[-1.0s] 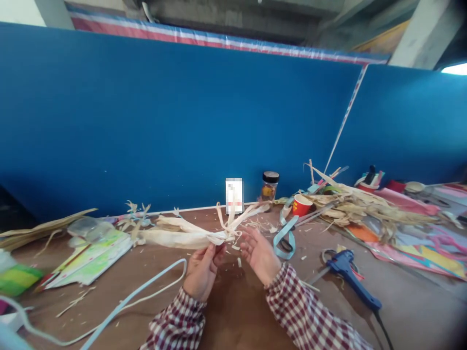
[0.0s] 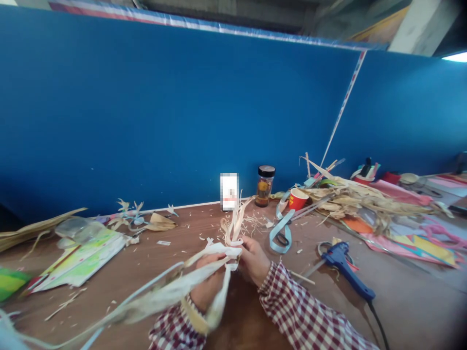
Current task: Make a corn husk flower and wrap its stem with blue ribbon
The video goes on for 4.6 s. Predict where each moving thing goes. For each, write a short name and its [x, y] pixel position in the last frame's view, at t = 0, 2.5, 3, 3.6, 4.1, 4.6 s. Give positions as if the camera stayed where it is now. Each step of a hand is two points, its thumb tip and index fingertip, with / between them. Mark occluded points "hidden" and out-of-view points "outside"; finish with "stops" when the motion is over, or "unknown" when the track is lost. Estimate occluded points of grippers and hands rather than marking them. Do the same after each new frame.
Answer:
bunch of dried corn husks: [228, 253] hidden [343, 186] stops
single pale corn husk leaf: hidden [204, 236] [210, 235] [212, 235] [217, 232] [208, 237]
left hand: [231, 261]/[231, 258] [221, 255]/[219, 250] [221, 257]/[219, 252] [213, 252]/[217, 256] [224, 259]/[222, 257] [217, 257]/[218, 253]

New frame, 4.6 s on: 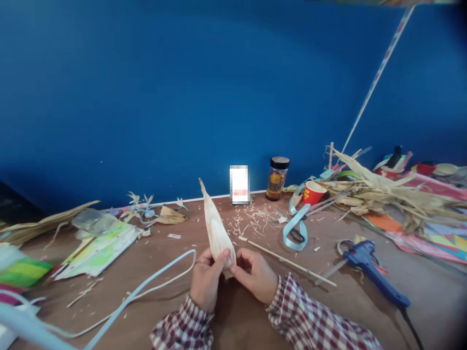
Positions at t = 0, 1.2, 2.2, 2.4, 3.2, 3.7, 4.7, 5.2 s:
single pale corn husk leaf: [218, 233] [235, 261] [237, 272] [236, 273] [247, 281] [244, 267] [217, 248] [216, 248]
light blue ribbon: [296, 226] [296, 226] [296, 226] [296, 226] [296, 226] [296, 226] [300, 227] [331, 214]
left hand: [229, 254]/[229, 250] [225, 254]/[228, 258] [228, 248]/[229, 252] [224, 247]/[223, 247] [239, 254]/[233, 255] [235, 254]/[229, 255] stops
right hand: [231, 265]/[234, 267] [240, 250]/[245, 258] [240, 248]/[239, 257] [241, 248]/[242, 254] [245, 242]/[247, 248] [244, 246]/[246, 244] [293, 245]/[294, 246] [332, 204]/[334, 203]

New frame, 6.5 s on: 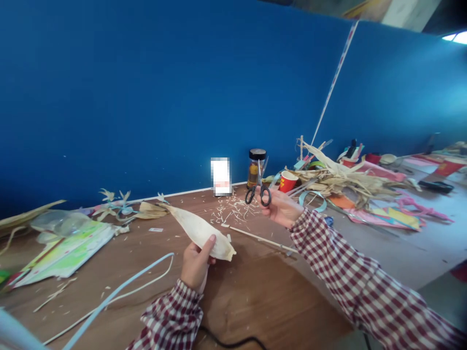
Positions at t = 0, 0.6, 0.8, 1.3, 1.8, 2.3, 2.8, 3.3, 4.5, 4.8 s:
single pale corn husk leaf: [201, 232] [208, 233] [211, 233] [178, 230] [208, 230] [199, 237] [175, 237] [179, 239] [178, 242] [182, 241]
black-handled scissors: [258, 190] [233, 225] [230, 229] [233, 226] [249, 218] [247, 219] [225, 255] [223, 249] [226, 252] [226, 247]
left hand: [217, 237]/[215, 240] [220, 241]/[223, 232] [223, 242]/[225, 233] [201, 230]/[199, 230] [226, 233]/[222, 228] [221, 233]/[218, 228] [198, 225]/[197, 223] [204, 227]/[204, 228] [204, 229]/[203, 228] [209, 230]/[210, 233]
right hand: [263, 200]/[259, 193] [240, 235]/[230, 226] [232, 241]/[224, 228] [230, 242]/[231, 222] [237, 232]/[243, 217] [238, 228]/[241, 215] [218, 263]/[217, 255] [218, 259]/[217, 252] [219, 255]/[219, 257] [220, 251]/[220, 253]

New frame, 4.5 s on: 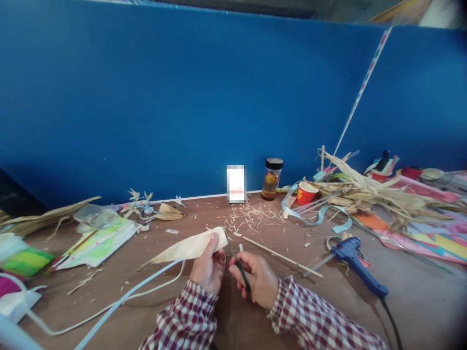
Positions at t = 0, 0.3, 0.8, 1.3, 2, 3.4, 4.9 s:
single pale corn husk leaf: [191, 246] [195, 246] [198, 249] [201, 245] [195, 220] [239, 229] [245, 243]
black-handled scissors: [238, 263] [239, 258] [242, 254] [253, 243] [270, 233] [278, 232] [278, 232]
left hand: [217, 236]/[216, 235] [222, 238]/[222, 240] [227, 240]/[228, 242] [227, 242]/[224, 238] [211, 236]/[206, 233] [243, 252]/[243, 250] [241, 252]/[241, 254]
right hand: [231, 266]/[230, 268] [232, 262]/[231, 263] [234, 257]/[234, 261] [246, 247]/[251, 239] [267, 240]/[272, 231] [239, 252]/[239, 248] unknown

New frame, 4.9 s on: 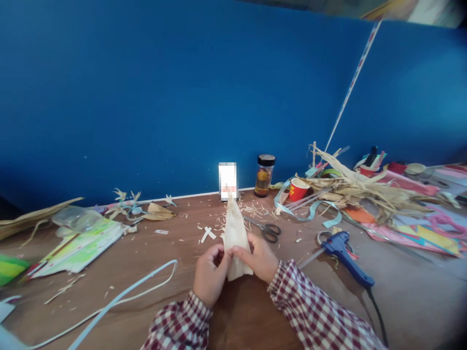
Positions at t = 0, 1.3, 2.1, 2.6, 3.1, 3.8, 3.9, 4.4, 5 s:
single pale corn husk leaf: [236, 241] [236, 258] [236, 258] [246, 243] [231, 246] [223, 241] [223, 239] [223, 240] [231, 233]
left hand: [232, 250]/[232, 253] [227, 248]/[227, 249] [220, 246]/[220, 246] [235, 252]/[233, 263] [231, 251]/[235, 257] [221, 247]/[217, 266] [221, 246]/[217, 266] [220, 244]/[214, 264] [232, 260]/[229, 254]

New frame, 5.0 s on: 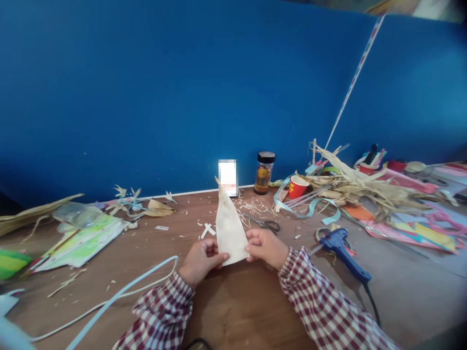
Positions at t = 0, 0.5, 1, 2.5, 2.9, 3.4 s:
single pale corn husk leaf: [230, 229] [233, 229] [230, 227] [205, 218] [211, 219] [211, 220]
left hand: [231, 256]/[228, 250] [231, 253]/[230, 249] [226, 248]/[226, 254] [210, 243]/[211, 240] [215, 244]/[215, 243] [216, 245]/[214, 244]
right hand: [242, 250]/[239, 242] [236, 252]/[233, 240] [237, 244]/[241, 244] [207, 249]/[212, 249] [215, 246]/[217, 248] [217, 248]/[219, 248]

